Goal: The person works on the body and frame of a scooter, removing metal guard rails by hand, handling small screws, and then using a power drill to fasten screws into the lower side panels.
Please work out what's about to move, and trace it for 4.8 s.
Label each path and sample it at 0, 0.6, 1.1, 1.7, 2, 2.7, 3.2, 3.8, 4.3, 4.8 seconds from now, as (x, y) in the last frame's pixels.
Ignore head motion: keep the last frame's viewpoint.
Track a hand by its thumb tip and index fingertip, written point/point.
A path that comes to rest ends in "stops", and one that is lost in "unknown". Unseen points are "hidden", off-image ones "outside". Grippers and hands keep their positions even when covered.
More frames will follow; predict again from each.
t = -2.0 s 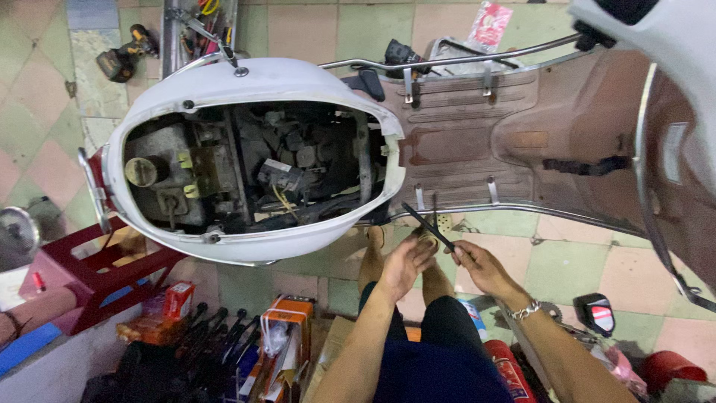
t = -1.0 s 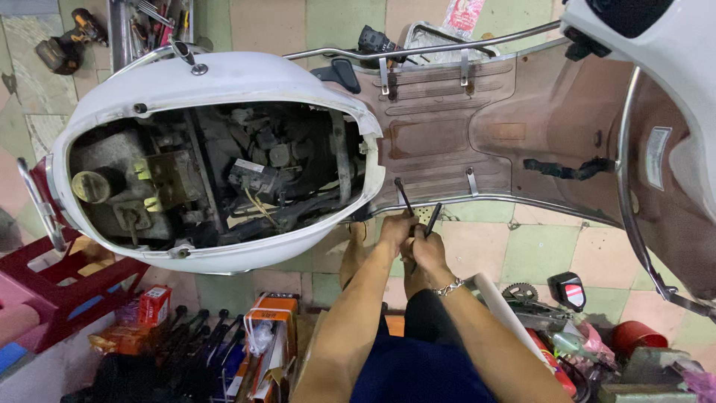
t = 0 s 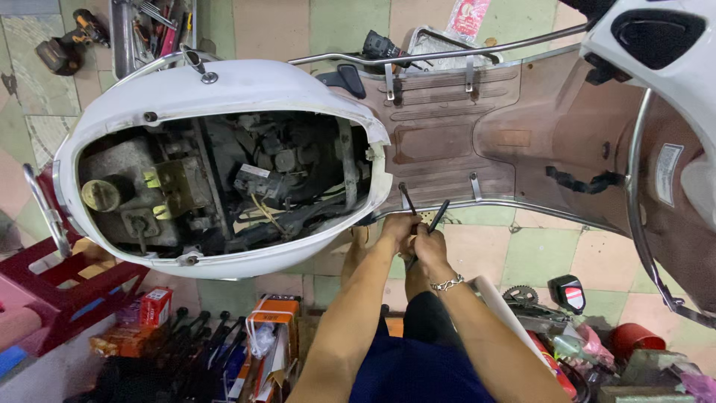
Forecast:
black T-handle socket wrench: (424, 227) (425, 228) (420, 203) (424, 208) (420, 206) (418, 208) (424, 205) (428, 220) (424, 213) (432, 216)
left hand: (419, 217)/(419, 219) (415, 211)/(415, 219) (406, 219)/(410, 228) (394, 212)/(391, 211) (391, 213)/(389, 210) (386, 216)/(392, 218) (376, 227)/(384, 228) (412, 213)/(414, 200) (417, 213)/(420, 205) (414, 216)/(419, 212)
right hand: (421, 223)/(412, 242) (425, 221)/(418, 219) (418, 209)/(424, 221) (414, 220)/(427, 209) (417, 204)/(410, 209) (399, 228)/(414, 221) (423, 231)/(435, 219) (401, 230)/(422, 213) (413, 257)/(417, 235) (454, 192)/(421, 205)

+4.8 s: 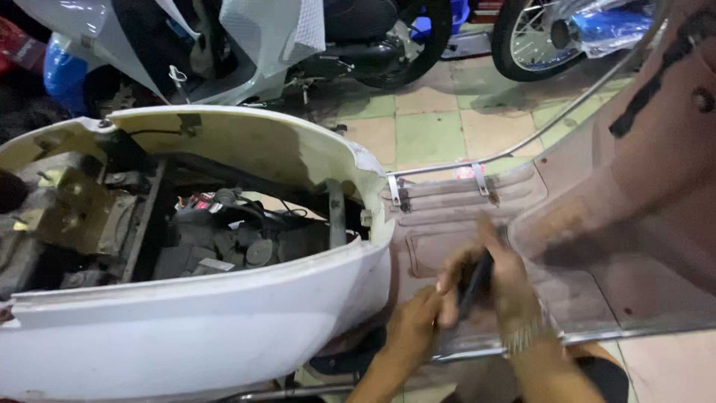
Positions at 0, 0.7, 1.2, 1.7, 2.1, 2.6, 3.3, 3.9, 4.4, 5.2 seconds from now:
black T-handle socket wrench: (470, 289) (475, 266) (448, 281) (468, 284) (457, 269) (451, 269) (455, 255) (463, 262) (472, 280) (454, 266)
left hand: (440, 307)/(448, 292) (457, 297)/(455, 286) (441, 299)/(443, 283) (455, 306)/(450, 294) (447, 298)/(445, 288) (450, 298)/(447, 291) (447, 295)/(443, 286) (450, 299)/(444, 287) (453, 308)/(449, 294) (447, 302)/(440, 292)
right hand: (492, 217)/(445, 264) (520, 298)/(476, 241) (459, 296)/(472, 240) (476, 217)/(477, 294) (439, 308)/(463, 249) (452, 231)/(447, 294) (443, 221)/(452, 279) (446, 234)/(459, 280) (489, 227)/(470, 266) (435, 238)/(438, 291)

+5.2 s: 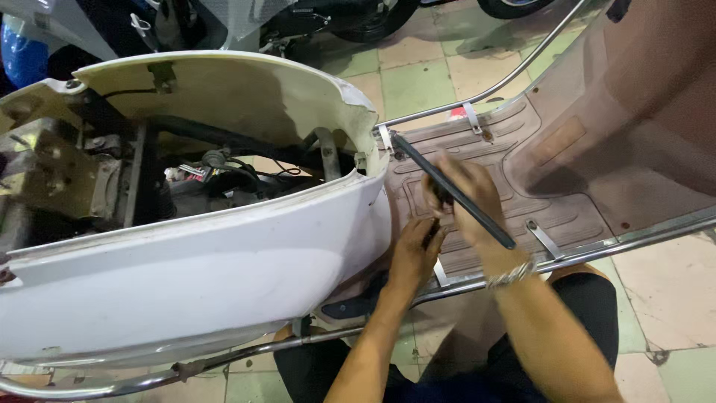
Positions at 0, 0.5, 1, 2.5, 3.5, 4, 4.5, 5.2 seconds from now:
black T-handle socket wrench: (450, 191) (466, 177) (462, 187) (447, 201) (467, 188) (624, 156) (646, 160) (614, 175)
left hand: (446, 232)/(438, 224) (445, 232)/(443, 221) (445, 234)/(441, 224) (444, 242)/(429, 224) (433, 256)/(436, 245) (451, 217)/(447, 215) (515, 218)/(526, 200) (551, 223)/(554, 214)
right hand: (427, 161)/(435, 212) (439, 133)/(466, 181) (463, 145)/(464, 191) (461, 204)/(435, 200) (464, 187)/(444, 201) (619, 149)/(585, 167) (675, 131)/(638, 149) (662, 137)/(624, 161)

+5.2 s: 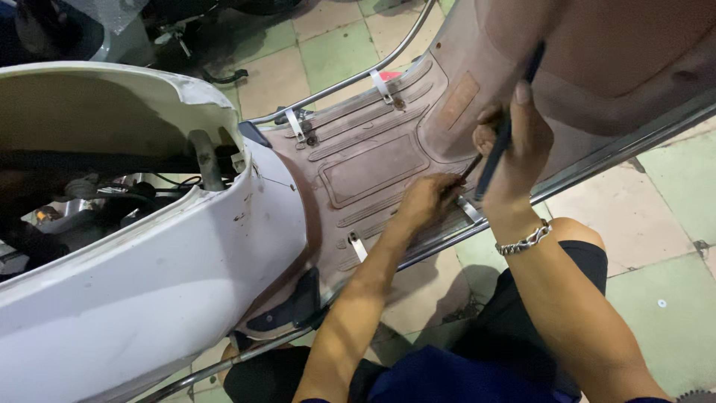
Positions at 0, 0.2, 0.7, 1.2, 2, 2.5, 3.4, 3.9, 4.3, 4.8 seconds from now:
black T-handle socket wrench: (500, 134) (486, 121) (496, 112) (498, 112) (497, 117) (487, 104) (486, 118) (480, 117) (484, 122) (491, 108)
left hand: (460, 191)/(462, 180) (454, 194)/(458, 184) (459, 188)/(460, 182) (497, 152)/(500, 135) (483, 160)/(487, 125) (485, 164)/(488, 149) (475, 161)/(471, 146) (476, 145)/(467, 113) (475, 166)/(476, 141) (494, 161)/(492, 118)
right hand: (522, 91)/(495, 121) (501, 95)/(501, 96) (481, 89)/(495, 64) (492, 123)/(459, 92) (561, 48)/(519, 44) (424, 152)/(391, 143) (439, 85)/(434, 90) (497, 143)/(465, 135) (463, 46)/(441, 65) (434, 182)/(443, 162)

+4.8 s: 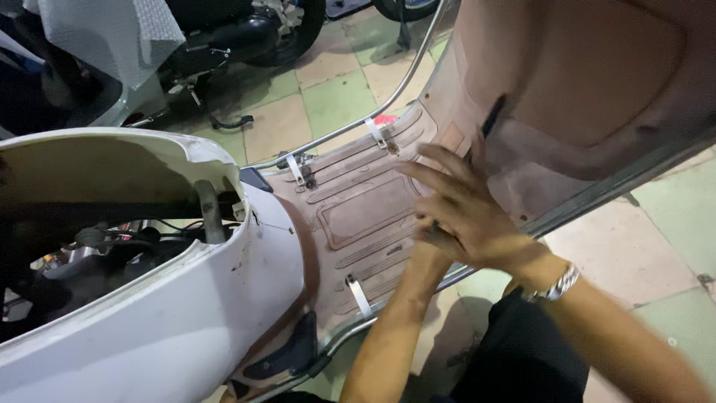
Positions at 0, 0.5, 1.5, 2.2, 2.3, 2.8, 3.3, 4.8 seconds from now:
black T-handle socket wrench: (465, 163) (462, 159) (455, 161) (449, 184) (464, 186) (465, 154) (489, 189) (469, 164)
left hand: (475, 209)/(469, 170) (461, 199)/(455, 185) (455, 197)/(451, 190) (377, 208)/(393, 198) (394, 186)/(424, 196) (491, 139)/(476, 166) (467, 192)/(484, 182) (406, 187)/(451, 200)
right hand: (415, 234)/(423, 214) (519, 84)/(494, 91) (535, 212)/(490, 164) (389, 228)/(434, 221) (397, 237)/(434, 234) (441, 274)/(421, 217) (473, 166)/(471, 207) (465, 173)/(459, 171)

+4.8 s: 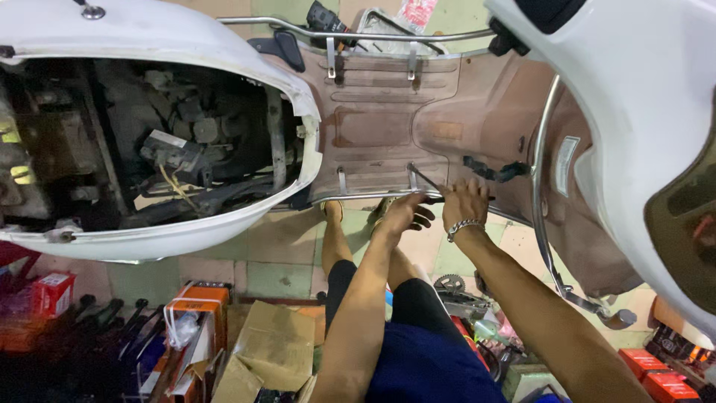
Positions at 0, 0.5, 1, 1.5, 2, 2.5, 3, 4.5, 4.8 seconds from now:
left hand: (415, 190)/(430, 205) (417, 197)/(421, 204) (426, 192)/(430, 200) (409, 189)/(421, 193) (424, 203)/(433, 212) (424, 197)/(430, 202) (427, 202)/(437, 207) (434, 218)/(442, 222) (415, 188)/(432, 197)
right hand: (445, 199)/(444, 189) (434, 204)/(439, 201) (440, 200)/(445, 202) (448, 211)/(436, 202) (448, 206)/(447, 187) (440, 200)/(450, 200) (455, 207)/(454, 193) (446, 207)/(440, 185) (442, 209)/(439, 215)

